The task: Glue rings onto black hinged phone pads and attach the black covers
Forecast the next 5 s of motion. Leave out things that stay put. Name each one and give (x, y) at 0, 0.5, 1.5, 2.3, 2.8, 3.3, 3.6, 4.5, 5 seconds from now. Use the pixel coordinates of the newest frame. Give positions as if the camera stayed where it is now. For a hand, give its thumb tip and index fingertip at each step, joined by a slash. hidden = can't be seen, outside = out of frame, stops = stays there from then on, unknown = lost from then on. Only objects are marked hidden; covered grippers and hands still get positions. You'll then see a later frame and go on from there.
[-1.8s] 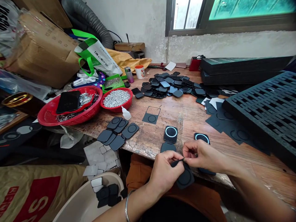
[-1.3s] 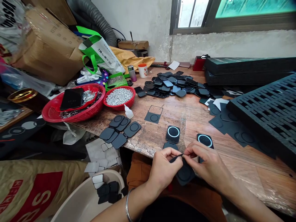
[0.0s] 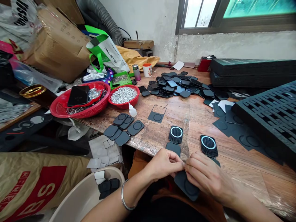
black cover with embossed circle: (187, 184) (171, 185) (181, 148) (201, 143) (199, 145) (194, 141) (195, 139) (192, 137) (189, 148)
black hinged phone pad: (175, 142) (175, 142) (175, 142) (175, 142) (175, 142) (175, 142) (175, 142) (178, 160) (175, 174)
black hinged phone pad with cover: (129, 133) (129, 133) (129, 133) (165, 116) (155, 134) (131, 126) (131, 131) stops
left hand: (187, 167)/(184, 170) (176, 174)/(171, 174) (125, 150)/(120, 153) (171, 123)/(170, 113) (158, 132)/(166, 131) (142, 137)/(147, 134) (178, 148)/(174, 128) (179, 148)/(181, 141) (181, 166)/(186, 165)
right hand: (188, 174)/(190, 181) (174, 177)/(177, 183) (190, 151)/(194, 152) (213, 146)/(214, 148) (211, 147)/(212, 150) (205, 141)/(207, 145) (206, 140)/(207, 144) (203, 140)/(200, 142) (195, 149)/(188, 143)

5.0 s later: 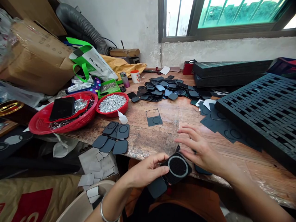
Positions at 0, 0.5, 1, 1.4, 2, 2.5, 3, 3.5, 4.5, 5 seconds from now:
black cover with embossed circle: (179, 150) (183, 141) (175, 153) (171, 156) (172, 157) (173, 157) stops
black hinged phone pad: (167, 178) (159, 166) (161, 167) (164, 167) (165, 168) (165, 168) (165, 168) (165, 168) (166, 167) (167, 166)
left hand: (171, 169)/(176, 167) (161, 168)/(167, 152) (164, 171)/(171, 153) (165, 172)/(174, 153) (165, 173)/(176, 154) (167, 168)/(175, 153) (168, 162)/(175, 152) (169, 164)/(175, 152) (170, 161)/(175, 153) (171, 160)/(175, 152)
right hand: (184, 149)/(177, 144) (190, 140)/(195, 146) (183, 148)/(186, 152) (179, 151)/(181, 155) (179, 152)/(183, 158) stops

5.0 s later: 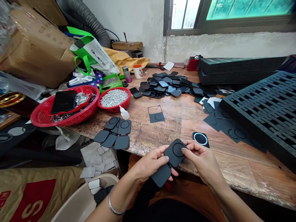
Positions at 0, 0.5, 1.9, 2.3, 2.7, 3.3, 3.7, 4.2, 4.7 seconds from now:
black cover with embossed circle: (176, 152) (176, 153) (113, 126) stops
black hinged phone pad: (169, 163) (169, 164) (110, 134) stops
black cover with embossed circle: (157, 117) (157, 117) (155, 118) (158, 119) (161, 120) (172, 136) (169, 138) (166, 135) (164, 143)
white backing sheet with thin black frame: (156, 113) (156, 113) (154, 115) (157, 115) (159, 116) (172, 130) (167, 130) (165, 127) (165, 139)
left hand: (174, 158)/(178, 149) (175, 159)/(177, 148) (133, 130)/(133, 128) (153, 123)/(149, 118) (160, 122)/(155, 116) (166, 143)/(162, 141) (166, 143)/(166, 142) (166, 143)/(164, 142) (167, 145)/(165, 144)
right hand: (182, 148)/(186, 154) (182, 151)/(191, 145) (160, 123)/(159, 115) (162, 124)/(163, 115) (164, 127)/(163, 117) (173, 134)/(176, 125) (171, 137)/(170, 138) (170, 143)/(166, 140) (169, 143)/(167, 147)

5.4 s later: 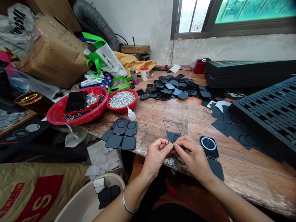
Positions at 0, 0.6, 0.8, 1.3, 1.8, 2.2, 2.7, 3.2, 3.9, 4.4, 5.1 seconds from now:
black hinged phone pad: (212, 158) (212, 158) (212, 158) (212, 158) (212, 158) (212, 158) (190, 148) (180, 161) stops
black cover with embossed circle: (174, 138) (180, 138) (195, 130) (174, 144) (180, 149) (235, 140) (221, 145) (201, 150) (192, 157) stops
white backing sheet with thin black frame: (173, 132) (168, 140) (143, 159) hidden hidden hidden hidden hidden hidden hidden hidden
left hand: (174, 145)/(170, 146) (163, 143)/(158, 137) (137, 161)/(140, 159) (102, 159)/(95, 164) (184, 155)/(183, 154) (216, 164)/(217, 144) (191, 157)/(192, 136) (186, 162)/(190, 149) (182, 163)/(188, 151) stops
right hand: (176, 145)/(173, 149) (189, 135)/(188, 139) (206, 130)/(205, 132) (187, 152)/(184, 150) (195, 167)/(192, 155) (246, 142)/(244, 144) (231, 143)/(228, 146) (209, 146)/(209, 150) (200, 152)/(202, 156) stops

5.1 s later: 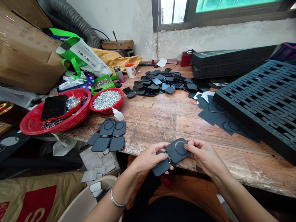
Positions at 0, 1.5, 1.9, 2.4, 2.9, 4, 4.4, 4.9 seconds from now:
black hinged phone pad: (168, 158) (168, 158) (168, 158) (168, 156) (167, 155) (175, 159) (177, 160) (103, 137)
black cover with embossed circle: (178, 150) (176, 149) (176, 149) (175, 147) (174, 145) (182, 148) (180, 147) (104, 127)
left hand: (170, 158)/(176, 145) (171, 152)/(174, 143) (169, 151)/(173, 143) (168, 151)/(171, 141) (168, 148)/(169, 138) (176, 151)/(176, 142) (180, 156)/(180, 150) (105, 133)/(105, 132)
right hand: (184, 144)/(188, 149) (182, 146)/(184, 150) (183, 146)/(187, 151) (183, 143)/(187, 148) (183, 141)/(185, 145) (187, 130)/(187, 143) (184, 136)/(183, 144) (158, 145)/(160, 149)

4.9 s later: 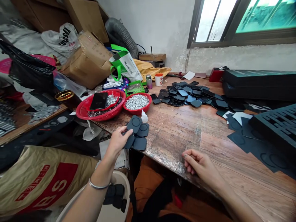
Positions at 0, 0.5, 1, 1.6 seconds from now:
black hinged phone pad: (131, 133) (130, 132) (131, 138) (130, 147)
black cover with embossed circle: (135, 124) (133, 126) (135, 131) (133, 137)
black hinged phone pad with cover: (141, 137) (141, 137) (140, 143) (136, 157)
stack of black hinged phone pads: (128, 130) (128, 130) (125, 150) (123, 165)
left hand: (135, 129)/(133, 128) (133, 133)/(129, 128) (134, 138)/(134, 136) (131, 148)/(132, 136)
right hand: (183, 154)/(182, 158) (143, 141)/(144, 136) (138, 144)/(142, 143) (134, 154)/(138, 151)

